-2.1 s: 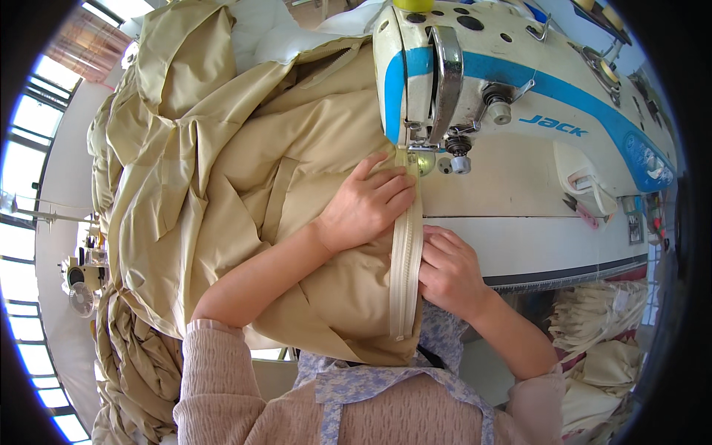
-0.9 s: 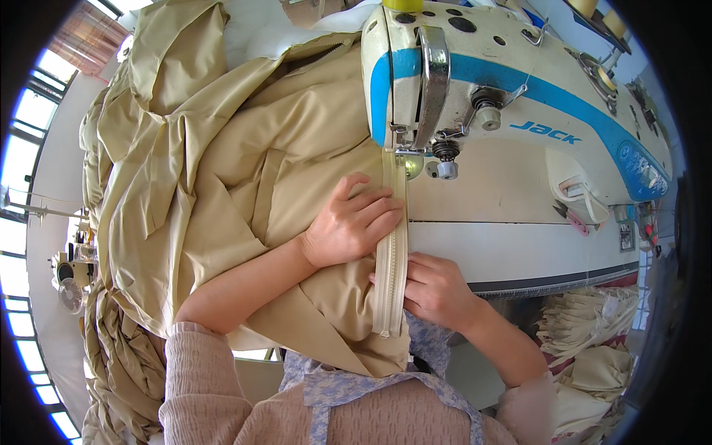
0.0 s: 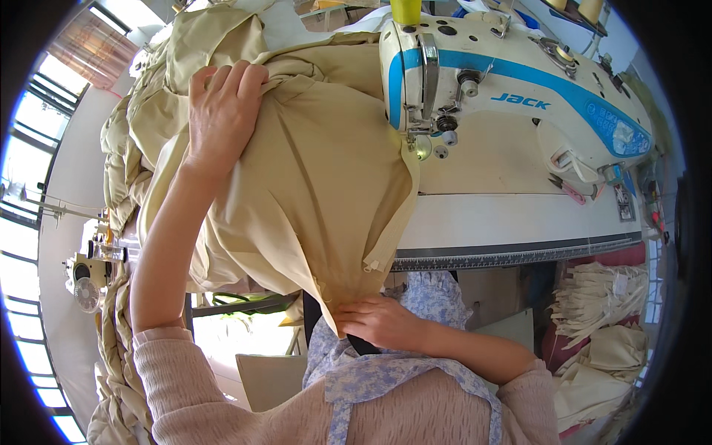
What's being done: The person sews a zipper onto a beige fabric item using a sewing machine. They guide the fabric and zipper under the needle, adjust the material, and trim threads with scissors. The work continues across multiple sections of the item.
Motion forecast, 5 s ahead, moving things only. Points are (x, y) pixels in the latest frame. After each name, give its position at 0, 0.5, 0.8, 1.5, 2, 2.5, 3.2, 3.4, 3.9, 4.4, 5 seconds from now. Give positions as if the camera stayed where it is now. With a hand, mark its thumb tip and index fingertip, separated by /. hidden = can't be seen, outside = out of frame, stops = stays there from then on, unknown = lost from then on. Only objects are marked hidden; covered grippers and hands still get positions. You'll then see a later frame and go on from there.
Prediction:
cream zipper: (409, 161) (402, 224) (393, 211) (408, 218) (412, 215) (408, 190) (407, 186) (407, 181) (408, 179) (406, 172) (409, 170)
left hand: (255, 92)/(256, 82) (391, 208)/(420, 195) (379, 218)/(400, 191) (394, 221)/(406, 207) (397, 221)/(405, 210) (392, 226)/(409, 209) (395, 223)/(405, 211) (393, 214)/(405, 201) (327, 164)/(334, 145) (404, 213)/(408, 201) (395, 210)/(410, 197)
right hand: (350, 332)/(346, 326) (371, 334)/(363, 329) (413, 286)/(400, 267) (407, 277)/(403, 269) (410, 282)/(399, 270) (410, 278)/(399, 266) (413, 277)/(402, 267) (411, 265)/(403, 255) (401, 271)/(398, 262) (409, 255)/(410, 240) (411, 272)/(407, 246)

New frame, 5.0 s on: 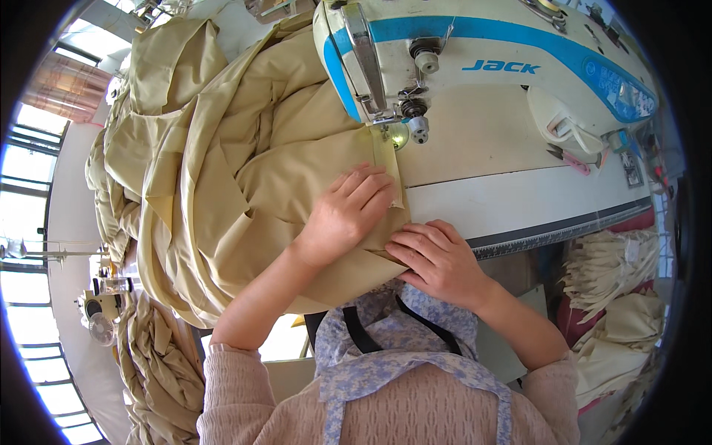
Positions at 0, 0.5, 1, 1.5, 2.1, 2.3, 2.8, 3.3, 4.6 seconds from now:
beige padded jacket: (254, 167) (249, 170) (244, 169) (243, 161) (240, 161) (238, 155) (237, 155) (238, 152) (226, 151)
cream zipper: (386, 161) (384, 160) (384, 153) (382, 153) (381, 142) (379, 140) (378, 139) hidden hidden
left hand: (378, 208)/(390, 192) (384, 215)/(390, 199) (383, 203)/(389, 187) (381, 195)/(386, 176) (380, 181)/(384, 167) (375, 179)/(385, 162) (368, 180)/(383, 165) (368, 162)/(378, 148) (288, 94)/(276, 82)
right hand: (403, 271)/(394, 246) (404, 264)/(393, 255) (401, 255)/(390, 244) (399, 242)/(389, 229) (400, 224)/(391, 213) (400, 221)/(389, 209) (401, 219)/(390, 207) (397, 195)/(390, 188) (399, 174)/(395, 170)

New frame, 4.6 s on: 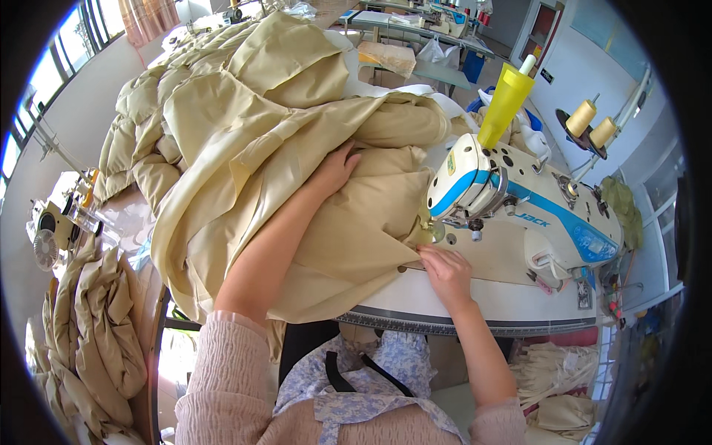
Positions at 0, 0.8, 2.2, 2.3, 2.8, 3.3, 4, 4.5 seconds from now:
beige padded jacket: (289, 172) (288, 187) (299, 206) (292, 205) (286, 219) (281, 229) (280, 215) (274, 202)
cream zipper: hidden (389, 249) (414, 248) (412, 237) (406, 241) (406, 241) (407, 255) (376, 272)
thin orange and white marking pen: hidden hidden (531, 322) (503, 307) (429, 266) (411, 267) (396, 319) hidden
left hand: (360, 157)/(352, 140) (388, 191)/(387, 171) (392, 299)/(402, 286) (398, 290)/(409, 272) (370, 309)/(383, 291) (368, 311)/(382, 290) (382, 198)/(384, 186) (381, 226)/(385, 212)
right hand: (422, 259)/(422, 255) (371, 336)/(355, 319) (534, 329)/(528, 311) (519, 303)/(505, 303) (410, 266)/(403, 269) (393, 270)/(392, 273) (403, 321)/(393, 302) (319, 371)/(308, 354)

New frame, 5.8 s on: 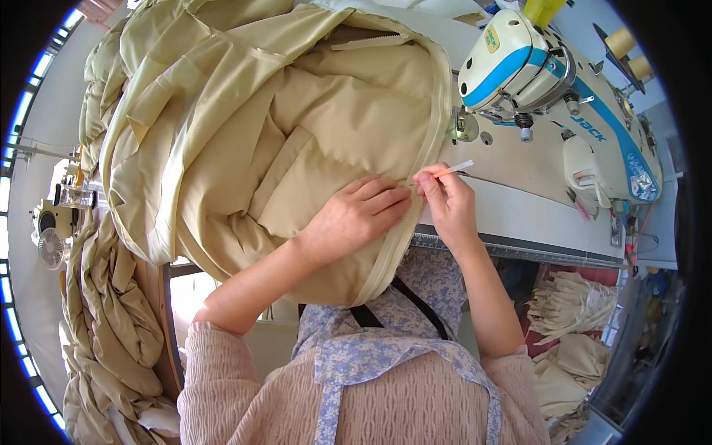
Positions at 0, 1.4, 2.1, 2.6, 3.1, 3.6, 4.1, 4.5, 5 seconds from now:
beige padded jacket: (273, 145) (261, 145) (260, 160) (261, 162) (269, 141) (274, 118) (273, 122) (271, 126) (271, 128)
cream zipper: (421, 172) (397, 208) (403, 207) (406, 208) (397, 225) (388, 206) (400, 213) (408, 216) (415, 209)
thin orange and white marking pen: (444, 171) hidden (441, 185) (435, 188) (409, 229) (373, 280) (407, 269) (439, 139) (487, 155)
left hand: (385, 220)/(405, 200) (377, 232)/(394, 206) (385, 233)/(398, 208) (385, 233)/(398, 209) (409, 164)/(411, 143) (435, 128)/(417, 105) (411, 185)/(419, 159) (410, 190)/(420, 162) (415, 182)/(426, 156)
right hand: (419, 174)/(417, 178) (421, 128)/(423, 130) (420, 183)/(413, 186) (416, 185)/(412, 191) (412, 236)/(408, 206) (376, 273)/(364, 251) (410, 257)/(396, 240) (453, 149)/(434, 131) (481, 138)/(461, 143)

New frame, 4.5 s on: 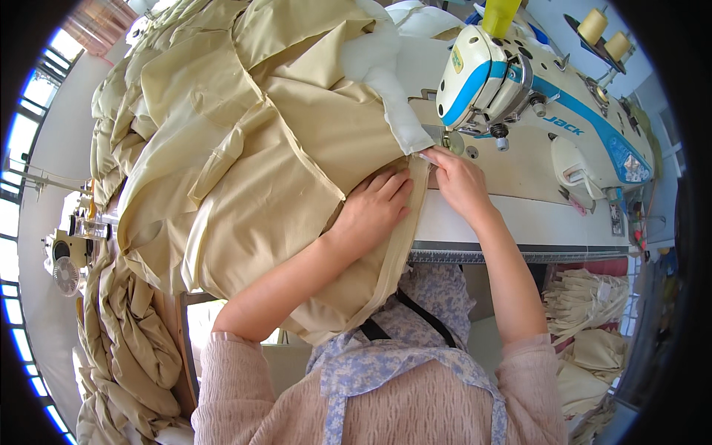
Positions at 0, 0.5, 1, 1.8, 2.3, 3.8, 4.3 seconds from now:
beige padded jacket: (273, 161) (272, 163) (276, 154) (277, 156) (286, 148) (283, 152) (290, 134)
cream zipper: (405, 234) (411, 227) (409, 230) (410, 230) (409, 227) (383, 242) (377, 236)
thin orange and white marking pen: (427, 158) (470, 168) (447, 160) (446, 160) (505, 204) (504, 188) (588, 203)
left hand: (404, 209)/(411, 183) (408, 201)/(416, 176) (406, 203)/(419, 178) (406, 205)/(421, 179) (396, 159)/(390, 158) (404, 153)/(398, 145) (397, 152)/(390, 146)
right hand: (441, 166)/(422, 151) (462, 153)/(445, 160) (438, 150)/(428, 160) (432, 152)/(426, 161) (503, 198)/(491, 192) (502, 183)/(502, 179) (584, 199)/(582, 206)

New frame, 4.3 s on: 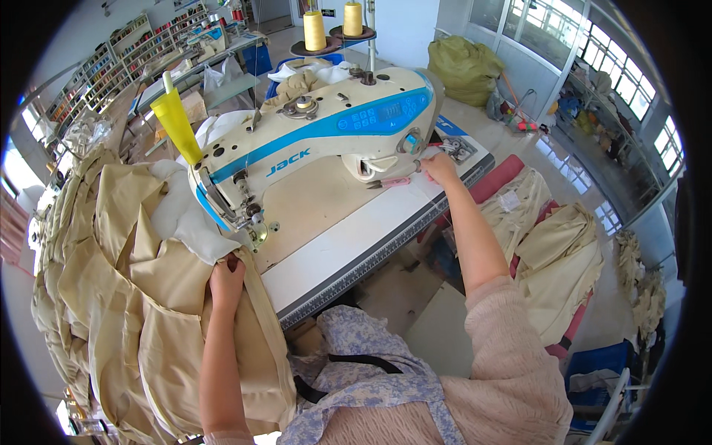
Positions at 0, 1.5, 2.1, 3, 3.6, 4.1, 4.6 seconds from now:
beige padded jacket: (167, 295) (148, 348) (142, 400) (143, 376) (157, 348) (165, 345) (128, 369)
cream zipper: (270, 328) (208, 311) outside (184, 391) (266, 325) outside (234, 319)
left hand: (240, 261)/(235, 259) (260, 379)/(263, 375) (186, 434)/(187, 427) (186, 403)/(193, 397) (218, 416)/(228, 409) (232, 410)/(227, 399) unknown
right hand: (422, 162)/(426, 168) (131, 210)/(151, 225) outside/(147, 420) (184, 391)/(195, 388) (209, 275)/(222, 254) outside (199, 286)/(205, 270)

